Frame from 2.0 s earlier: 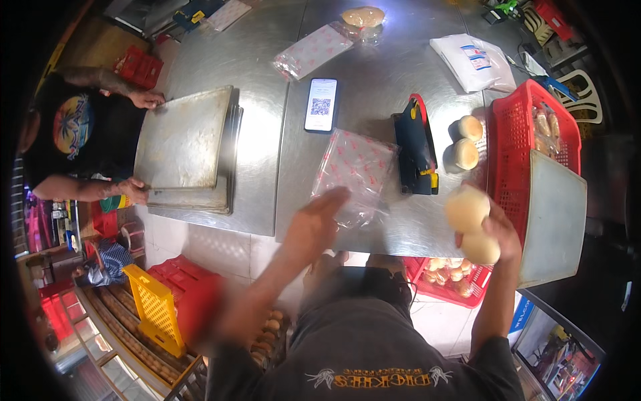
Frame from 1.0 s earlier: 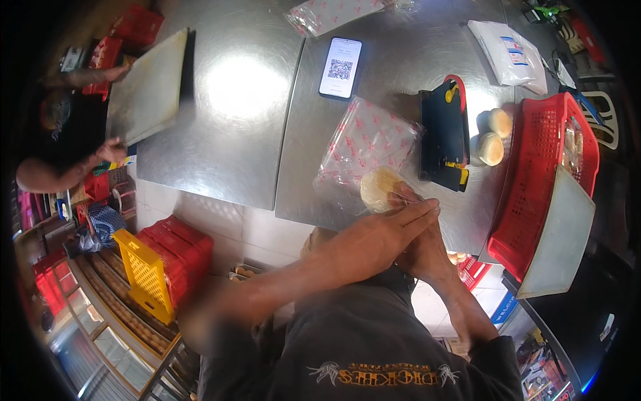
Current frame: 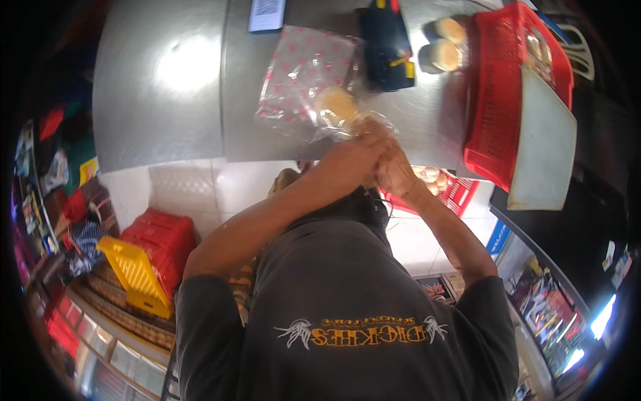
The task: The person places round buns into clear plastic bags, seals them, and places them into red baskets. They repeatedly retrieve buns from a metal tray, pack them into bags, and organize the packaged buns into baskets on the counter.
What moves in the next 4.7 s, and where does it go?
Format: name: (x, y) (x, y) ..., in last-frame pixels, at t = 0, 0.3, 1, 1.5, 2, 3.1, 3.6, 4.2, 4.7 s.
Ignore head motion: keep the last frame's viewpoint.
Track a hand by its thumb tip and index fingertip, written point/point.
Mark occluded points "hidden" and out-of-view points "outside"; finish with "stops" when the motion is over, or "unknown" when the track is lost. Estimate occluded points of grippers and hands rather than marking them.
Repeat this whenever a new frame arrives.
pair of round buns: (343, 112) (345, 114) (346, 114) (331, 101) (344, 102) (338, 98) (385, 125) (351, 192) (360, 154)
pair of round buns: (447, 44) (447, 44) (431, 143) (371, 148) (362, 116) (348, 102) (394, 124) (355, 195) (363, 162)
clear plastic bag: (339, 115) (341, 114) (342, 115) (343, 116) (358, 112) (356, 112) (396, 114) (348, 168) (361, 156)
left hand: (368, 167)/(386, 144) (354, 156)/(376, 130) (353, 153)/(375, 120) (358, 164)/(386, 136) (402, 188)/(425, 163) (374, 140)/(404, 114) (389, 94)/(401, 83) (372, 181)/(373, 153) (310, 96)/(351, 95)
right hand: (365, 160)/(357, 132) (435, 68)/(468, 50) (454, 146)/(428, 133) (397, 163)/(382, 150) (390, 140)/(387, 131) (375, 143)/(383, 122) (374, 136)/(397, 93) (333, 140)/(339, 129) (372, 199)/(394, 138)

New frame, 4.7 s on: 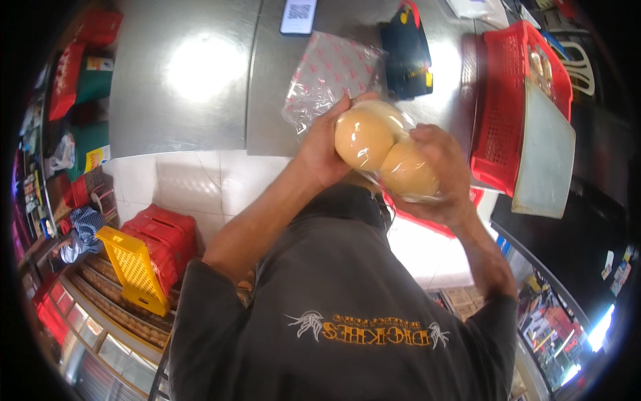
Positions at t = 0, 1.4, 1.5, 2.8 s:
pair of round buns: (385, 148) (350, 210) (354, 200) (335, 108)
pair of round buns: (388, 155) (335, 191) (341, 185) (332, 103)
clear plastic bag: (386, 150) (342, 196) (346, 188) (336, 102)
left hand: (341, 94)/(377, 97) (404, 187)/(404, 192) (399, 187)/(397, 179) (373, 105)/(365, 78)
right hand: (394, 191)/(420, 131) (414, 168)/(406, 157) (415, 162)/(407, 151) (395, 128)/(404, 106)

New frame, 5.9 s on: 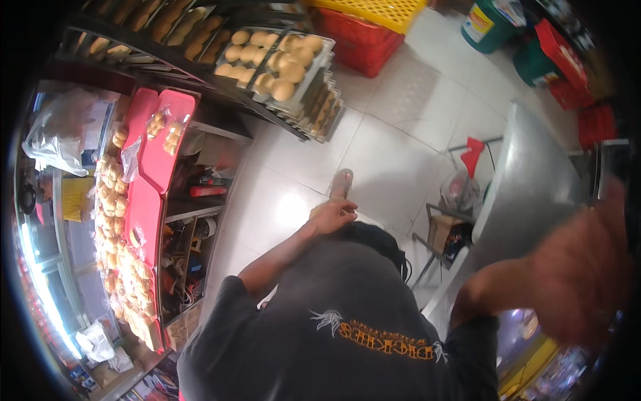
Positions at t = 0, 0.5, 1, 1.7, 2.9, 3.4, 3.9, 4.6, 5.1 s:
black bag sealer with red tape: (464, 339) (464, 339) (464, 339) (464, 339) (476, 335) (487, 312) (493, 311) stops
metal baking tray: (292, 70) (273, 66) (375, 111) (471, 293) outside outside (474, 379) outside (486, 399)
batch of round buns: (286, 66) (258, 61) (368, 104) (471, 240) (424, 400) (440, 400) (479, 350) (450, 341) (474, 344)
row of four joined buns: hidden (311, 78) (401, 148) (361, 268) (373, 394) (387, 392) (403, 335) (405, 326) (409, 326)
single round bun: hidden (246, 38) (340, 59) (568, 164) (469, 400) (532, 369) (587, 322) stops
left hand: (354, 215)/(354, 206) (282, 170)/(287, 174) (308, 116)/(327, 117) (458, 91)/(469, 114) (433, 325)/(442, 337) (452, 295)/(456, 310) (444, 353)/(467, 355) (398, 367)/(428, 368) (435, 391)/(449, 387)

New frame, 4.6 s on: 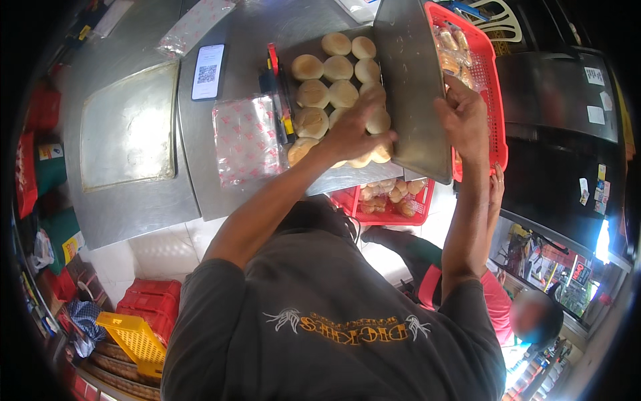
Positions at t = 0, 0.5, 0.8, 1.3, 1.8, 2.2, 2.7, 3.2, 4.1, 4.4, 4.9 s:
metal baking tray: (413, 85) (381, 37) (359, 15) outside outside outside outside (132, 76) (129, 147) (139, 177) (153, 180)
single round bun: outside outside outside outside outside outside (308, 20) stops
left hand: (389, 144)/(380, 100) (397, 106)/(389, 78) (369, 43)/(353, 18) (261, 72)/(260, 60) (262, 77)/(262, 60) (263, 74)/(262, 56) (244, 50)/(246, 45) (137, 188)/(135, 183) (135, 187)/(133, 195) (116, 216)/(117, 224) (132, 214)/(116, 212)
right hand: (438, 103)/(435, 91) (416, 120)/(421, 73) (448, 83)/(441, 56) outside outside outside unknown

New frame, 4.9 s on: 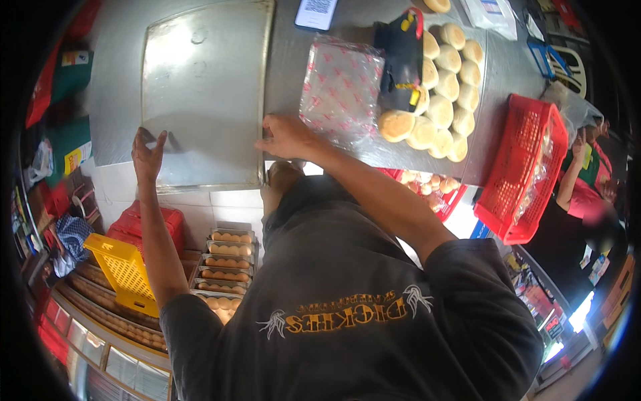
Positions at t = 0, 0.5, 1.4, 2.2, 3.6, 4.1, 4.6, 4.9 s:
metal baking tray: (205, 97) (235, 97) stops
clear plastic bag: (340, 92) (341, 83) (345, 81) (323, 138) (348, 149) (388, 151) (408, 188) (422, 181)
left hand: (164, 130)/(142, 126) (333, 134)/(342, 120) (337, 111)/(333, 106) (280, 68)/(268, 45) (332, 128)/(323, 135) (373, 150)/(364, 158) (402, 165)/(404, 174) (405, 168)/(407, 175)
right hand: (261, 146)/(267, 129) (355, 114)/(356, 109) (327, 141)/(336, 114) (348, 89)/(335, 76) (371, 143)/(373, 134) (395, 178)/(427, 142) (414, 197)/(418, 180) (436, 169)/(431, 169)

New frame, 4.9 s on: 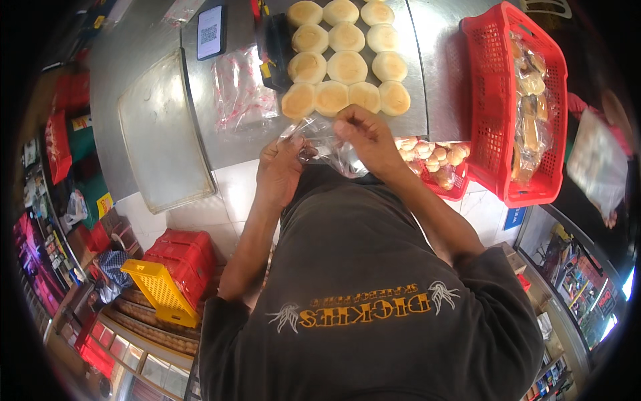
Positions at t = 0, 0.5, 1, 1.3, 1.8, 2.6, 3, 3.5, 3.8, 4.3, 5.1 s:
row of four joined buns: (347, 98) (346, 100) (353, 96) (361, 87) (359, 67) (362, 94) (395, 92) (350, 129) (343, 129) (329, 138) (326, 141)
clear plastic bag: (325, 146) (335, 154) (339, 148) (347, 143) (339, 106) (331, 157) (324, 153) (317, 160) (308, 151) (305, 139) (291, 128)
left hand: (297, 139)/(303, 145) (304, 129)/(302, 123) (314, 113)/(324, 87) (323, 99)/(325, 76) (319, 66)/(322, 51) (344, 115)/(339, 89) (264, 107)/(262, 93) (299, 122)/(300, 103) (299, 115)/(296, 103) (289, 134)/(303, 105) (314, 164)/(332, 127)
right hand: (335, 128)/(333, 130) (381, 119)/(381, 98) (383, 109)/(374, 87) (389, 90)/(382, 75) (374, 85)/(369, 45) (387, 89)/(360, 75) (427, 88)/(392, 79) (381, 145)/(341, 81) (362, 150)/(333, 92) (331, 159)/(329, 103) (337, 123)/(324, 124)

